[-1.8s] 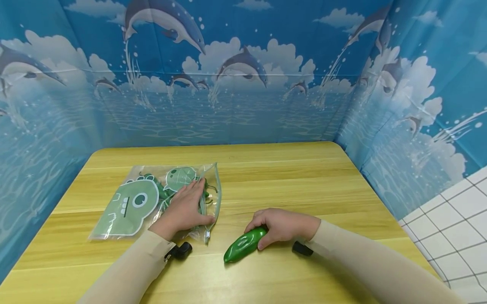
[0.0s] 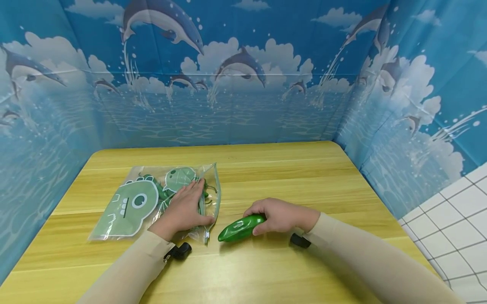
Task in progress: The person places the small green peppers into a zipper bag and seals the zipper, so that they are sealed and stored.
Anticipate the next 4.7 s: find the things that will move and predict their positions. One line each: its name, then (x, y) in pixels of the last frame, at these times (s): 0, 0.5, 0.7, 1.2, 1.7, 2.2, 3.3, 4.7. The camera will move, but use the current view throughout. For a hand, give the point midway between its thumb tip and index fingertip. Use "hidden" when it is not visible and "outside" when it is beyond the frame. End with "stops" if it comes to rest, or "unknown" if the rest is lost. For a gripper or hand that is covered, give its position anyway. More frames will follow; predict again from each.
small green pepper: (241, 228) (240, 215) (239, 210) (237, 199) (231, 191) (224, 193) (217, 195) (211, 195)
right hand: (255, 228) (253, 215) (253, 210) (252, 198) (245, 191) (238, 192) (231, 193) (225, 194)

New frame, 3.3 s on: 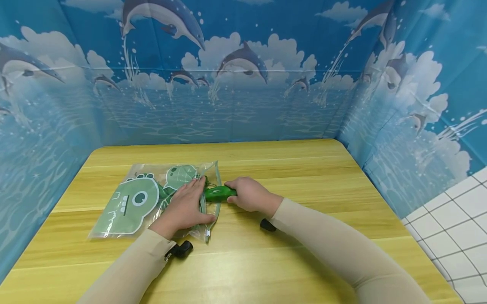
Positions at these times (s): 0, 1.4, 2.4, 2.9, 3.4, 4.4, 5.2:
right hand: (233, 192) (226, 192) stops

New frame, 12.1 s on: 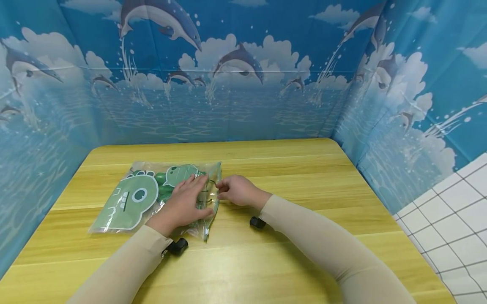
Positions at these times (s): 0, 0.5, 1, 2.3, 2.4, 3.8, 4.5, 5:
left hand: (219, 192) (217, 189) (217, 192) (207, 234) (207, 234) (206, 234) (205, 234) (206, 228)

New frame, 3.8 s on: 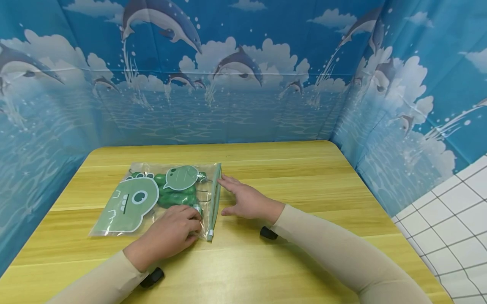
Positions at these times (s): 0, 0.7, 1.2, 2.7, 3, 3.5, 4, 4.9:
left hand: (205, 235) (204, 235) (205, 229) (206, 215) (205, 214) (203, 211) stops

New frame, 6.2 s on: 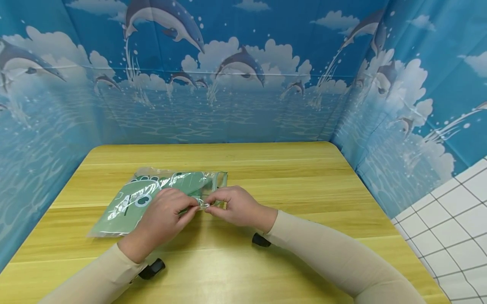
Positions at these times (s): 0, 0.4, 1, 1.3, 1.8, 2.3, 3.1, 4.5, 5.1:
right hand: (213, 209) (213, 208) (215, 206) (216, 205) (218, 206) (219, 205) (220, 203) (224, 200) (225, 198)

